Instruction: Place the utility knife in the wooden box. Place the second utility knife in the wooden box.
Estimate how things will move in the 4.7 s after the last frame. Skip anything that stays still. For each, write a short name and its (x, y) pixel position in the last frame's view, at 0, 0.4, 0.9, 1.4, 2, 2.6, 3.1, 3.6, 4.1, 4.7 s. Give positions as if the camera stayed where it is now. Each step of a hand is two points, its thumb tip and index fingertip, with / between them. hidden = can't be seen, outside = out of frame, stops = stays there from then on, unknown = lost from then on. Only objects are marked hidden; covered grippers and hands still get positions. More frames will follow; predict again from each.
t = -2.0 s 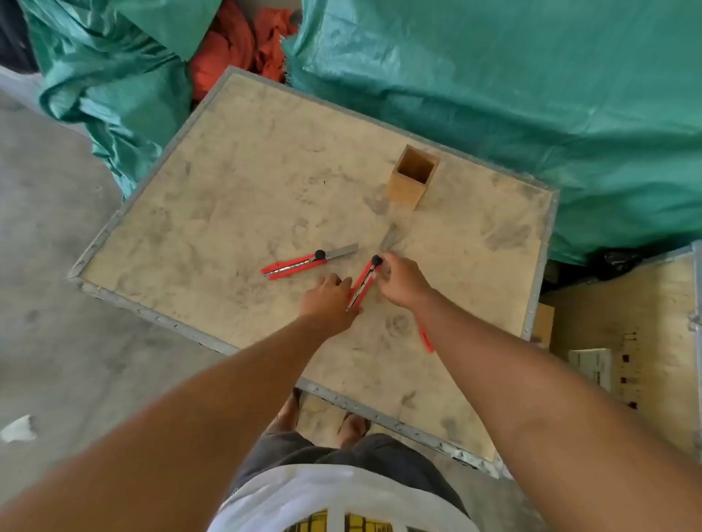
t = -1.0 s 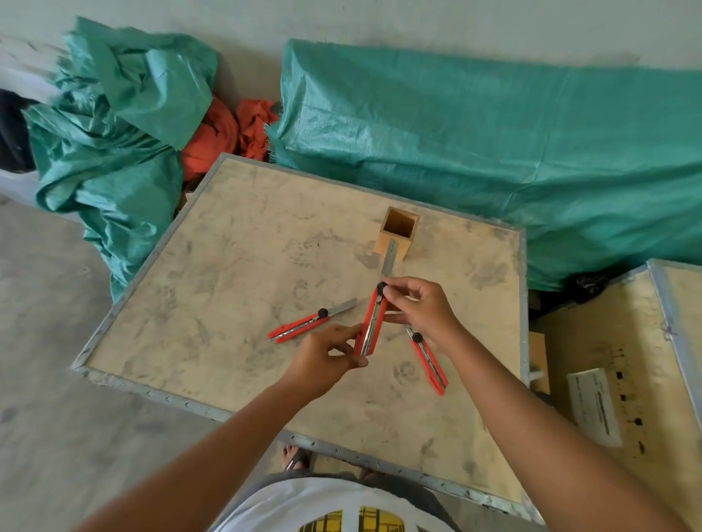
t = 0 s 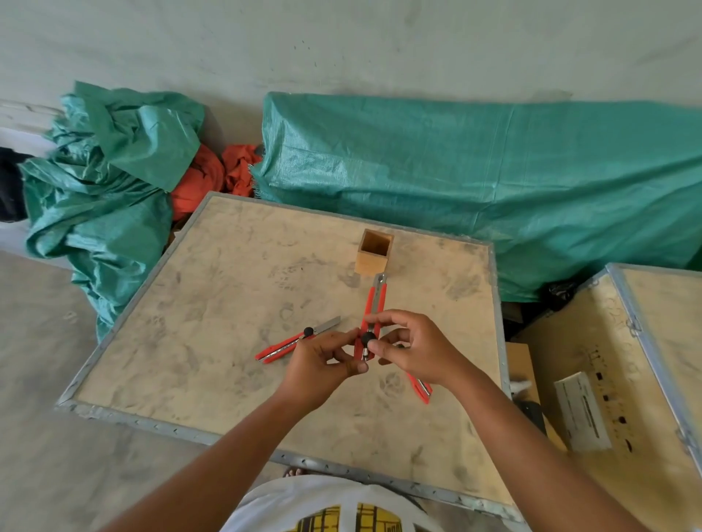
red utility knife: (372, 314) (394, 307) (398, 274) (391, 218) (384, 242) stops
red utility knife: (288, 343) (288, 343) (288, 343) (288, 343) (288, 343) (288, 343) (295, 344) (296, 350) (341, 303) (370, 279)
left hand: (366, 368)/(365, 327) (400, 360)/(395, 320) (401, 322)/(402, 285) (379, 249)/(382, 227) (367, 253)/(363, 239) (339, 286)/(333, 277) (277, 359)/(277, 343) (279, 365)/(283, 354) (320, 338)/(326, 312) (366, 325)/(365, 296)
right hand: (369, 344)/(363, 325) (398, 339)/(391, 319) (405, 283)/(401, 276) (392, 227)/(390, 211) (393, 240)/(385, 230) (364, 285)/(364, 275) (306, 341)/(313, 328) (307, 336)/(307, 331) (347, 280)/(345, 271) (376, 306)/(366, 293)

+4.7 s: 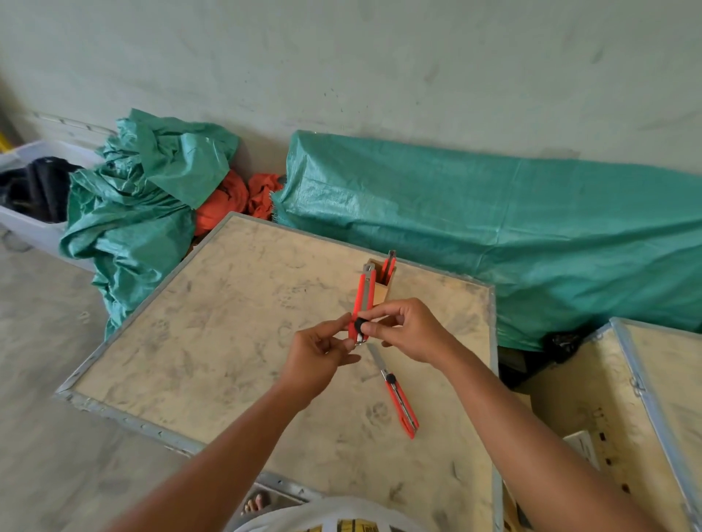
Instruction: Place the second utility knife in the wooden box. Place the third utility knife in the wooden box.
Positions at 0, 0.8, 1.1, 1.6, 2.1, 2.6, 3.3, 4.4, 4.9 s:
red utility knife: (363, 302) (383, 282) (385, 276) (392, 251) (376, 263) stops
red utility knife: (400, 403) (400, 403) (400, 403) (400, 403) (400, 403) (400, 403) (402, 402) (386, 365) (380, 341)
left hand: (353, 343)/(354, 316) (369, 324)/(370, 297) (369, 317)/(373, 290) (374, 280)/(372, 261) (367, 281)/(366, 269) (371, 281)/(363, 268) (398, 406)/(394, 398) (374, 380)/(383, 362) (363, 365)/(370, 347)
right hand: (364, 327)/(356, 313) (380, 309)/(378, 290) (378, 292)/(383, 288) (395, 260)/(394, 248) (382, 271)/(375, 262) (398, 281)/(395, 271) (400, 379)/(393, 366) (395, 346)/(389, 336) (381, 365)/(375, 353)

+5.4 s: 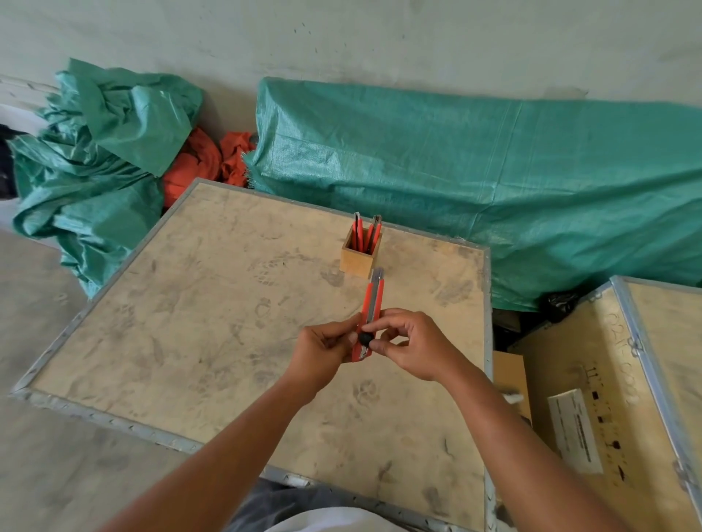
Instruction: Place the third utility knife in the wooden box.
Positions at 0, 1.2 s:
red utility knife: (371, 310) (375, 282)
left hand: (352, 339)/(362, 319) (356, 306)/(367, 285)
right hand: (370, 346)/(362, 328) (380, 289)/(378, 275)

